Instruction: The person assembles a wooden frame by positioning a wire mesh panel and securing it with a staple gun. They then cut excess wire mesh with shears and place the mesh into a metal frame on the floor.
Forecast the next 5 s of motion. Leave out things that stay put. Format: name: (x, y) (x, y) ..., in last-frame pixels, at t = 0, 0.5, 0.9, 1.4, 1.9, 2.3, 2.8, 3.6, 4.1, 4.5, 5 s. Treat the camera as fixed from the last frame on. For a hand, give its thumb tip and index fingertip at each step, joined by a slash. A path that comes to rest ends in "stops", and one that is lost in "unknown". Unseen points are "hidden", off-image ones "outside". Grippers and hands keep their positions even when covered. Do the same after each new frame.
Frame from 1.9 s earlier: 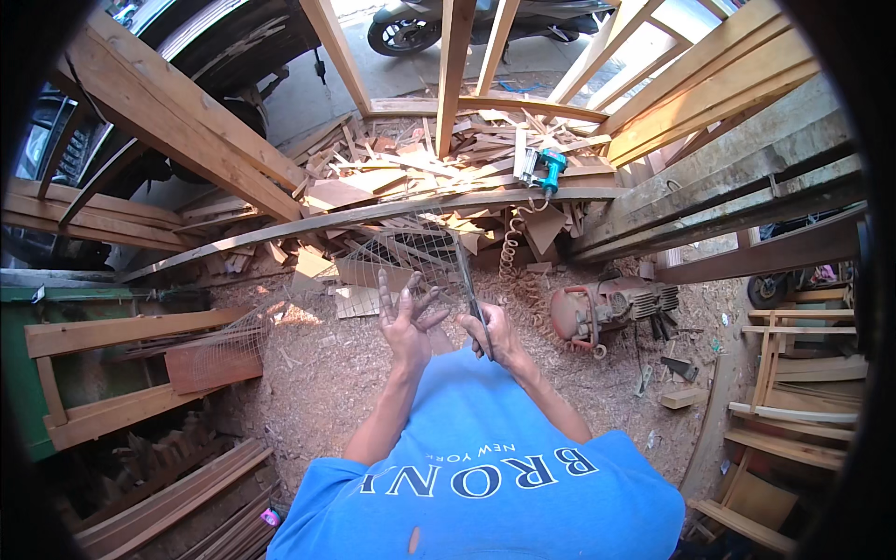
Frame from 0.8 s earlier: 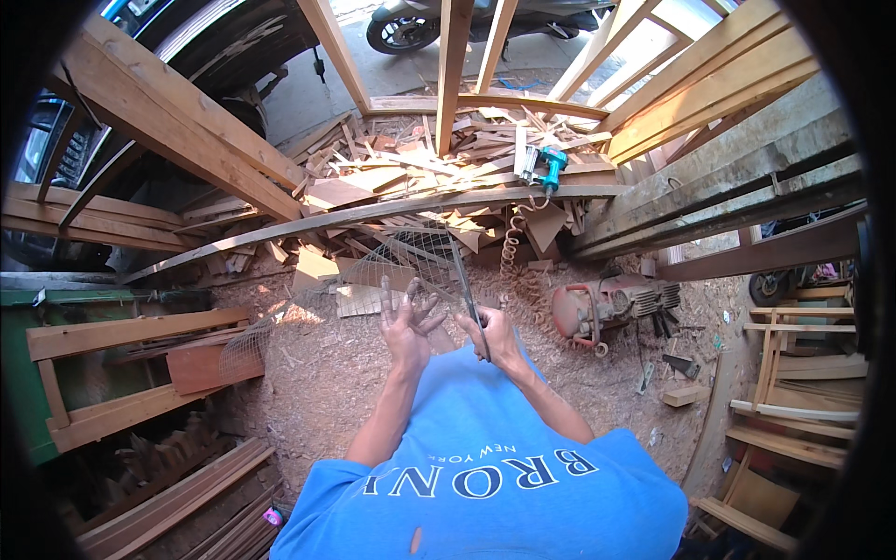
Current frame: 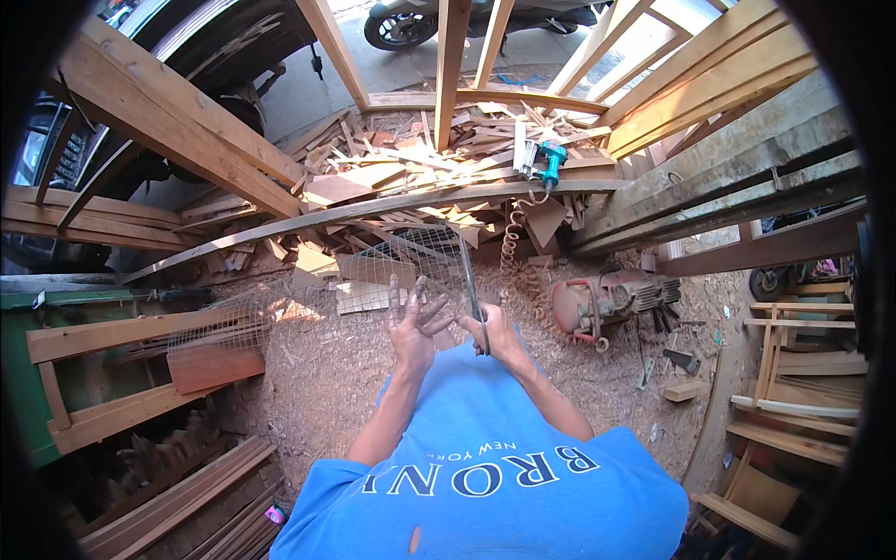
wire mesh sheet: (336, 291) (351, 317) (368, 320) (364, 303) (331, 291) (335, 284) (332, 292) (338, 284) (345, 286) (334, 286) (341, 289)
large metal shears: (473, 294) (477, 289) (483, 281) (497, 296) (489, 307) (482, 304) (477, 304) (471, 303) (468, 306) stops
left hand: (412, 298)/(393, 277) (415, 304)/(402, 284) (412, 307)/(416, 288) (407, 315)/(410, 290) (412, 308)/(392, 282) (414, 309)/(388, 284) (412, 313)/(388, 289) (408, 309)/(389, 287) (413, 309)/(393, 288) stops
right hand: (458, 320)/(470, 325) (472, 310)/(488, 306) (499, 299)/(508, 288) (513, 303)/(520, 295) (476, 331)/(487, 334) (472, 330)/(481, 339) (467, 327)/(483, 345) (463, 323)/(471, 341) (459, 325)/(472, 344) stops

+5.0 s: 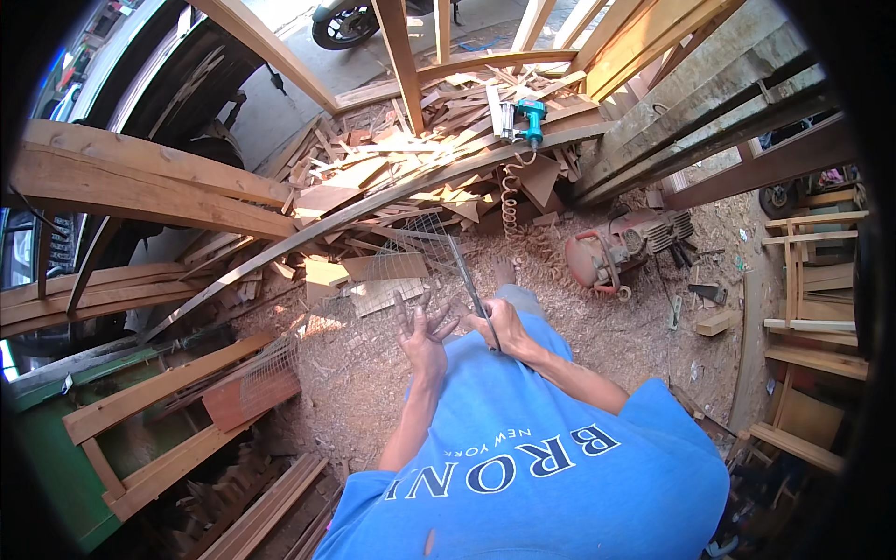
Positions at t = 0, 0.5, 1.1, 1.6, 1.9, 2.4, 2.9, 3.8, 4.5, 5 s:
wire mesh sheet: (343, 301) (338, 308) (360, 323) (352, 327) (349, 320) (340, 311) (348, 318) (356, 328) (370, 326) (374, 308)
large metal shears: (473, 294) (475, 299) (476, 298) (479, 301) (480, 299) (480, 306) (480, 307) (479, 304) (486, 288) (510, 282)
right hand: (467, 316)/(483, 325) (467, 324)/(480, 332) (463, 329)/(478, 330) (470, 331)/(482, 323) (472, 325)/(489, 326) (470, 328)/(487, 336) (470, 334)/(486, 339) (475, 321)/(483, 332) (494, 308)/(504, 298) (514, 296)/(527, 284)

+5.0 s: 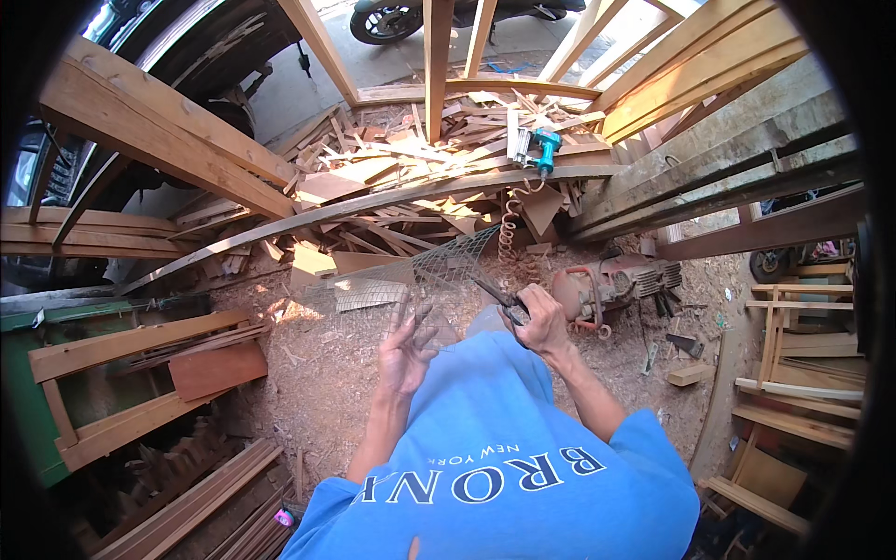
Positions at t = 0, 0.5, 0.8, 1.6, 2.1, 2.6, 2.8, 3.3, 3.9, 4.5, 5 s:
wire mesh sheet: (367, 301) (375, 310) (375, 304) (362, 309) (300, 279) (394, 211) (527, 216) (736, 337) (722, 435) (700, 504) (687, 503)
large metal shears: (504, 300) (529, 313) (505, 297) (499, 291) (538, 312) (541, 334) (559, 362) (587, 466) (618, 531) outside outside
left hand: (407, 320)/(404, 293) (411, 323)/(407, 291) (416, 323)/(411, 291) (408, 310)/(405, 288) (397, 298)/(375, 270) (489, 321)/(508, 306) (528, 323)/(546, 317) (639, 420)/(653, 425) (648, 486)/(637, 482) (679, 512)/(679, 503) (686, 500)/(686, 494)
right hand: (505, 313)/(520, 304) (521, 322)/(539, 316) (516, 307)/(531, 299) (512, 298)/(527, 298) (522, 315)/(526, 321) (529, 341)/(535, 339) (544, 363)/(546, 362) (577, 441)/(569, 440) (612, 504)/(606, 504) (670, 547)/(661, 554) outside

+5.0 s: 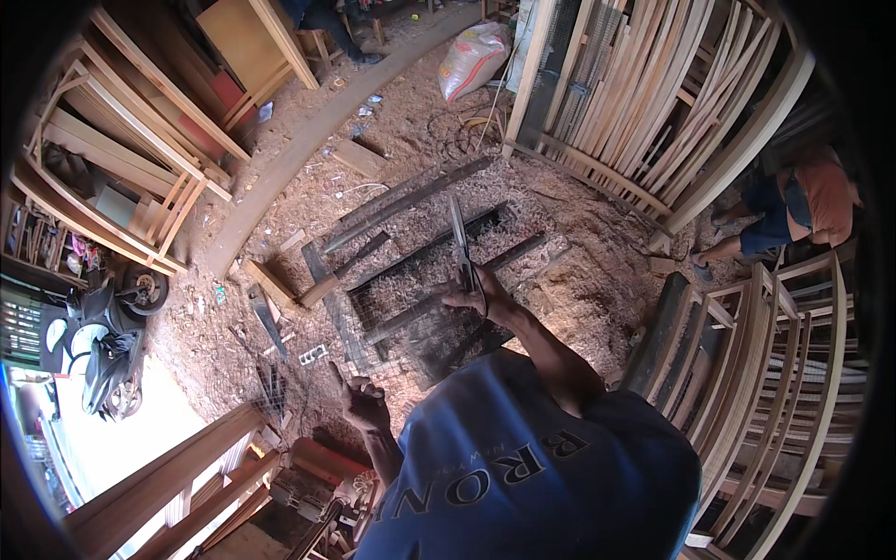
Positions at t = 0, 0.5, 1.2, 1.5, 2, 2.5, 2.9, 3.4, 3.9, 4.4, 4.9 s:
wire mesh sheet: (336, 343) (351, 359) (359, 329) (403, 296) (448, 283) (421, 308) (433, 309) (428, 341) (434, 348) (441, 336) (450, 343)
large metal shears: (465, 259) (508, 210) (515, 207) stops
left hand: (340, 385)/(335, 365) (338, 378)/(318, 370) (348, 352)/(322, 351) (367, 340)/(337, 336) (414, 314)/(398, 311) (421, 336)/(426, 333) (422, 332)/(413, 331) (424, 355)/(427, 346) (422, 373)/(424, 357) (445, 353)/(442, 365) (462, 356)/(440, 364)
right hand: (444, 299)/(455, 281) (510, 233)/(521, 223) (480, 240)/(481, 238) (547, 183)/(539, 177) (492, 238)/(491, 241) (488, 263)/(493, 267) (495, 224)/(497, 219) (493, 260)/(483, 264) (492, 278)/(482, 282) (501, 268)/(488, 263) (500, 302)/(506, 278)

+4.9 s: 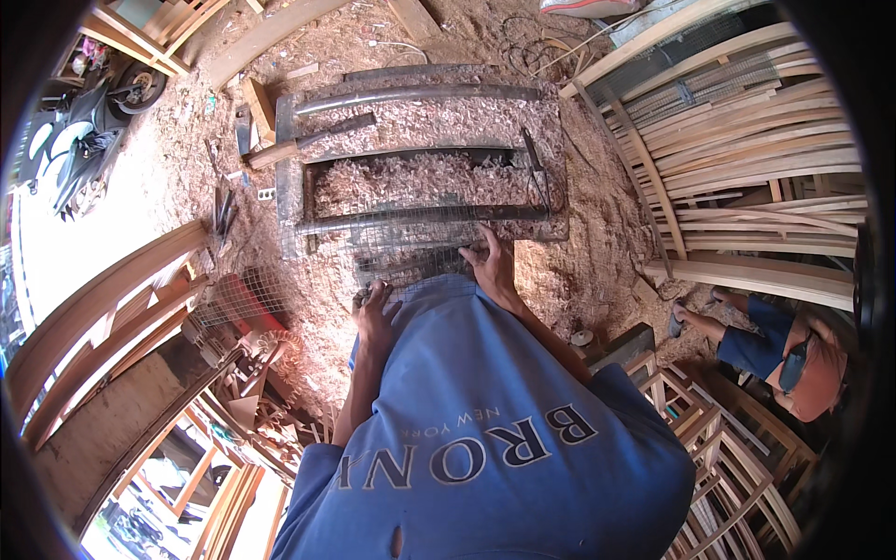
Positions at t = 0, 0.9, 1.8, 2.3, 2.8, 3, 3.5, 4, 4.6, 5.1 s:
wire mesh sheet: (385, 266) (393, 257) (364, 245) (421, 228) (418, 245) (416, 238) (428, 232) (427, 229) (394, 232) (381, 233)
left hand: (389, 288)/(368, 279) (388, 286)/(375, 283) (294, 288)/(272, 262) (377, 188)/(372, 176) (346, 248)/(354, 235) (351, 265)/(360, 265) (392, 244)/(388, 250) (393, 260)/(376, 252) (344, 234)/(350, 225) (336, 212)/(333, 200)
right hand: (459, 252)/(481, 228) (472, 256)/(487, 253) (458, 165)/(458, 129) (480, 207)/(478, 204) (469, 226)/(481, 210) (472, 227)/(474, 229) (474, 236)/(476, 220) (470, 245)/(483, 240) (441, 240)/(443, 227) (404, 260)/(405, 260)

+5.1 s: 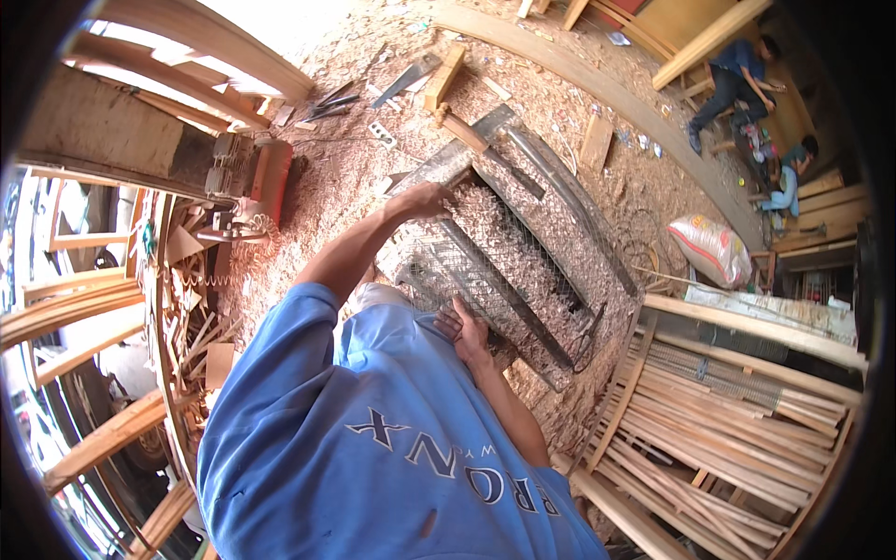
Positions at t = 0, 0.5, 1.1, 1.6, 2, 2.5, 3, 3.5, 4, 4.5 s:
wire mesh sheet: (462, 266) (474, 254) (469, 268) (469, 272) (474, 276) (477, 281) (479, 282) (477, 280) (486, 275) (486, 268)
left hand: (452, 218)/(457, 208) (432, 261)/(414, 246) (417, 263)/(405, 242) (406, 278)/(397, 255) (403, 279)/(397, 256) (396, 263)/(402, 264) (402, 269)/(411, 265) (389, 271)/(390, 266) (394, 266)/(389, 259) (409, 241)/(404, 241)
right hand: (457, 300)/(452, 298) (467, 281)/(460, 286) (457, 291)/(450, 310) (507, 258)/(522, 254) (471, 262)/(483, 237) (460, 269)/(479, 246) (463, 271)/(486, 243) (451, 269)/(473, 242) stops

